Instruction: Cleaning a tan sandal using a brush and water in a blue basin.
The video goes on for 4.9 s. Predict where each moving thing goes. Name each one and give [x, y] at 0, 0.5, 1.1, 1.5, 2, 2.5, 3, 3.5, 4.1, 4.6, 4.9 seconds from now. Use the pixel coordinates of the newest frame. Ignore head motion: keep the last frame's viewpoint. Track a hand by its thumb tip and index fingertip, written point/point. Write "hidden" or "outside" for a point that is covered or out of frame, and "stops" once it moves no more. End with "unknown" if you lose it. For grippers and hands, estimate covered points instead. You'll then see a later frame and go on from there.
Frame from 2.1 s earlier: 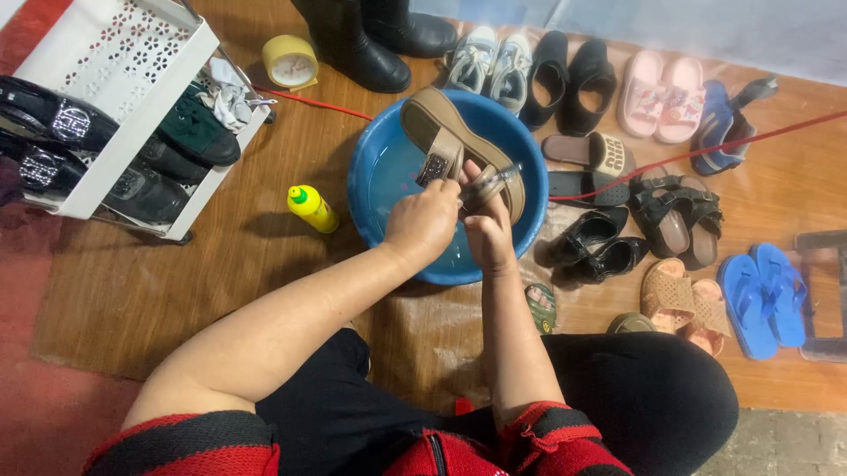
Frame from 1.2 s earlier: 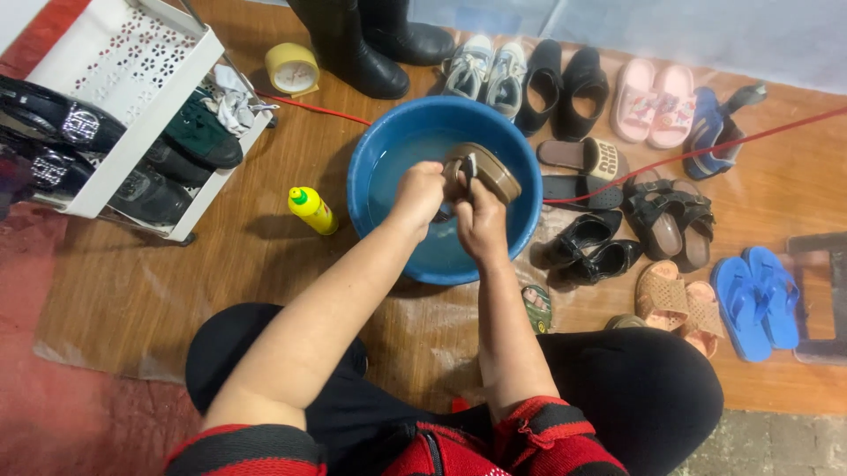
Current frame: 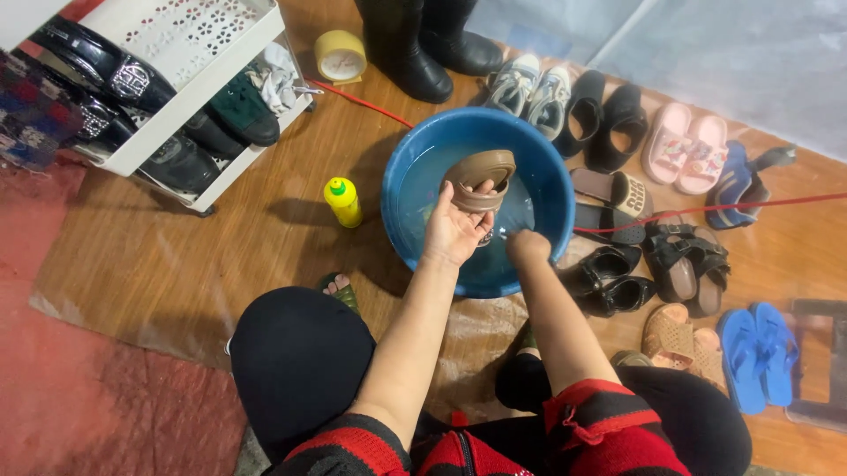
tan platform sandal: [479, 181] [467, 175] [463, 183] [469, 176] [463, 180] [457, 180] [454, 180] [459, 183] [460, 186] [448, 178] [456, 181]
small black brush: [531, 181] [542, 179] [509, 193] [495, 185] [495, 174] [483, 186] [487, 188] [530, 180] [533, 183] [490, 185] [526, 179]
left hand: [445, 177]/[466, 185] [441, 179]/[460, 186] [451, 179]/[470, 187] [439, 180]/[464, 189] [427, 184]/[448, 193] [416, 181]/[432, 197] [405, 183]/[428, 199] [407, 186]/[424, 212] [406, 189]/[427, 214] [393, 185]/[417, 211] [408, 188]/[422, 217]
right hand: [517, 246]/[516, 245] [557, 214]/[552, 189] [518, 214]/[507, 190] [515, 215]/[504, 191] [510, 211]/[511, 183] [506, 217]/[498, 192] [507, 220]/[500, 194] [540, 217]/[537, 190] [542, 217]/[541, 187] [507, 216]/[502, 191] [533, 217]/[532, 191]

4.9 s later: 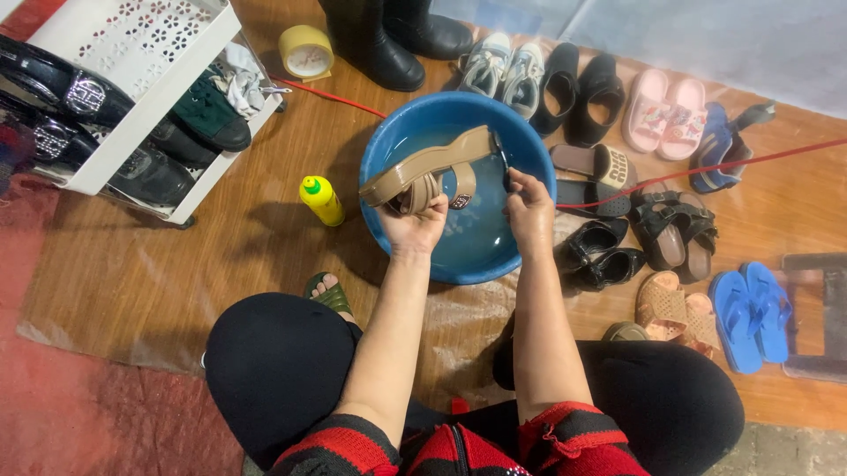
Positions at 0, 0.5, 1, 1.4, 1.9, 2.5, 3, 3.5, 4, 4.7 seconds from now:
small black brush: [503, 160] [464, 171] [423, 192] [444, 179] [510, 158] [510, 158] [495, 159] [454, 171] [430, 185] [468, 169]
right hand: [513, 199]/[510, 172] [488, 199]/[481, 176] [450, 211]/[438, 194] [466, 204]/[463, 186] [521, 197]/[518, 167] [519, 195]/[517, 164] [506, 194]/[505, 167] [482, 198]/[474, 178] [458, 206]/[446, 191] [488, 200]/[481, 177]

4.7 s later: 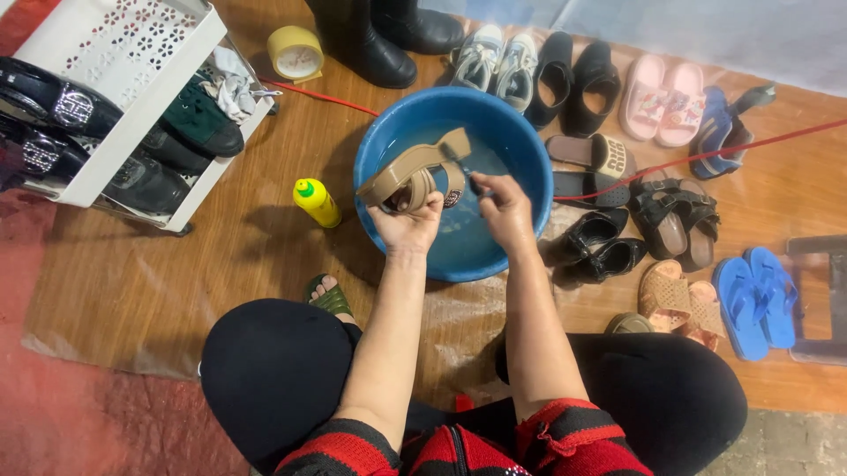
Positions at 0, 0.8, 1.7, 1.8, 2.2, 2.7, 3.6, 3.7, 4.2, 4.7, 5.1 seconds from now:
small black brush: [462, 167] [478, 218] [428, 167] [436, 164] [461, 166] [464, 161] [482, 153] [460, 159] [435, 173] [495, 159] [460, 242]
left hand: [370, 178]/[392, 200] [368, 171]/[392, 194] [372, 186]/[393, 183] [371, 181]/[392, 187] [365, 178]/[390, 201] [359, 181]/[385, 206] [372, 175]/[388, 201] [367, 175]/[384, 201] [362, 180]/[387, 203] [371, 178]/[387, 208] [375, 174]/[396, 178]
right hand: [483, 197]/[475, 174] [493, 235]/[481, 224] [452, 194]/[445, 174] [459, 193]/[453, 174] [482, 197]/[475, 175] [485, 192]/[479, 175] [497, 187]/[492, 164] [479, 194]/[472, 170] [455, 195]/[450, 177] [505, 190]/[502, 172] [469, 254]/[459, 242]

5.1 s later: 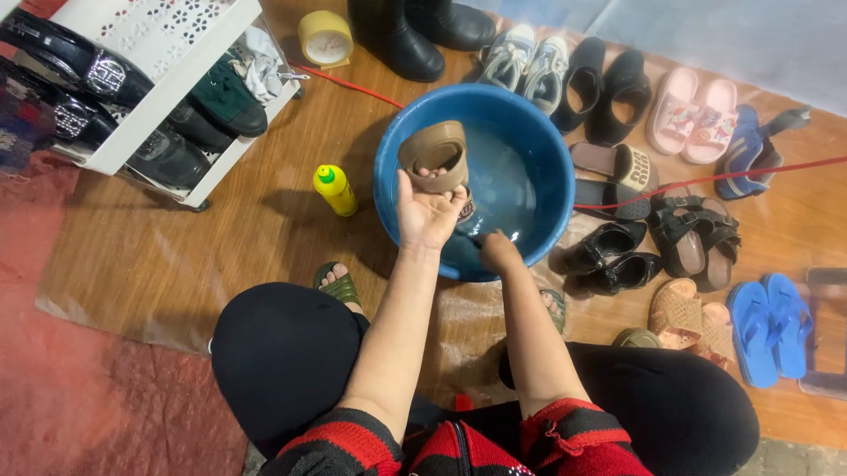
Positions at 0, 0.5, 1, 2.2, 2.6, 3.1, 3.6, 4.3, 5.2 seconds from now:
tan platform sandal: [437, 161] [436, 169] [436, 168] [455, 181] [449, 182] [459, 182] [455, 182] [469, 179] [472, 174]
small black brush: [474, 239] [507, 158] [494, 154] [517, 188] [503, 183] [516, 188] [509, 182] [531, 181] [506, 173]
left hand: [398, 165]/[420, 170] [423, 165]/[441, 161] [426, 163]/[451, 162] [441, 163]/[451, 188] [463, 172]/[467, 192] [452, 168]/[462, 190] [472, 175]/[478, 187] [432, 165]/[443, 176] [435, 167]/[449, 173]
right hand: [482, 252]/[473, 239] [524, 196]/[517, 171] [515, 190]/[507, 170] [553, 211]/[542, 195] [536, 206]/[523, 189] [547, 214]/[536, 195] [542, 209]/[530, 193] [560, 210]/[554, 187] [515, 208]/[518, 178]

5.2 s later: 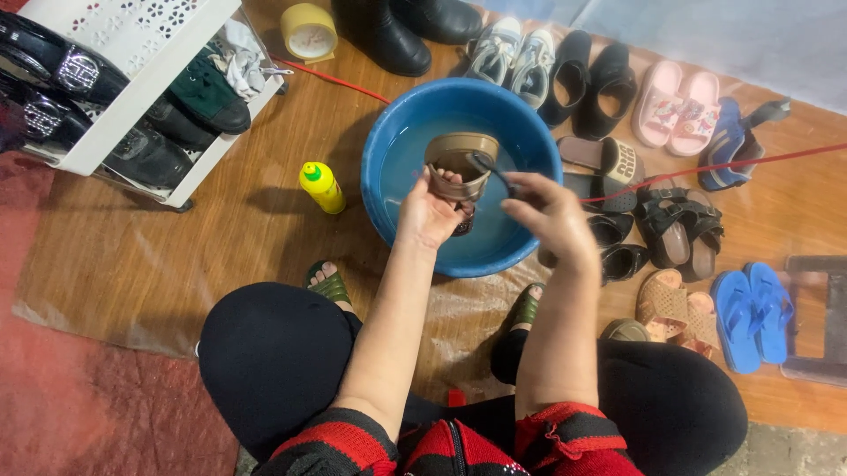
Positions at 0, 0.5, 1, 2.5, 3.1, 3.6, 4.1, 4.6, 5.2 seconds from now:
tan platform sandal: [459, 172] [472, 163] [513, 137] [499, 183] [486, 181] [480, 166] [483, 178] [481, 173] [481, 185]
small black brush: [494, 171] [491, 150] [544, 123] [544, 143] [552, 149] [552, 149] [542, 152] [545, 164] [543, 153]
left hand: [422, 165]/[436, 170] [447, 158]/[448, 168] [478, 206]/[473, 211] [493, 173]/[501, 156] [491, 171]/[496, 155] [451, 161]/[461, 143] [472, 163]/[488, 149] [450, 154]/[480, 143] [487, 178]/[502, 166]
right hand: [502, 205]/[505, 175] [478, 178]/[492, 181] [554, 129]/[554, 139] [577, 154]/[573, 147] [584, 155]/[579, 149] [594, 161]/[589, 153] [571, 161]/[568, 155] [586, 174]/[580, 163] [583, 165]/[580, 157]

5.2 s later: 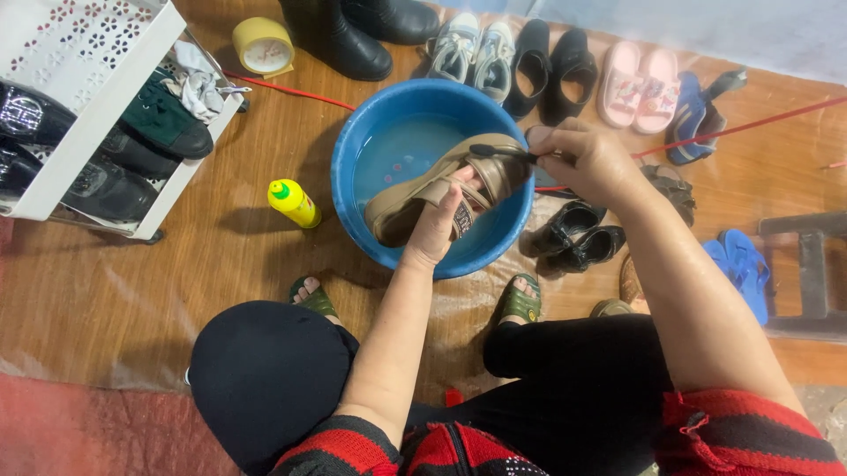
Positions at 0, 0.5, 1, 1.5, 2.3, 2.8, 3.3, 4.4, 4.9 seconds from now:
small black brush: [503, 152] [512, 148] [521, 151] [525, 146] [539, 141] [513, 152] [489, 173] [485, 180] [510, 160]
left hand: [449, 183]/[466, 167] [439, 177]/[458, 158] [420, 174]/[465, 160] [423, 172]/[461, 163] [430, 169]/[457, 168] [475, 186]/[475, 173] [496, 212]/[489, 186] [505, 219]/[504, 194] [492, 208]/[490, 182]
right hand: [543, 160]/[540, 153] [556, 158]/[548, 149] [557, 158]/[551, 149] [570, 156]/[562, 146] [582, 151]/[577, 142] [553, 161]/[550, 150] [526, 177]/[519, 166] [522, 181]/[518, 172] [551, 168]/[545, 158]

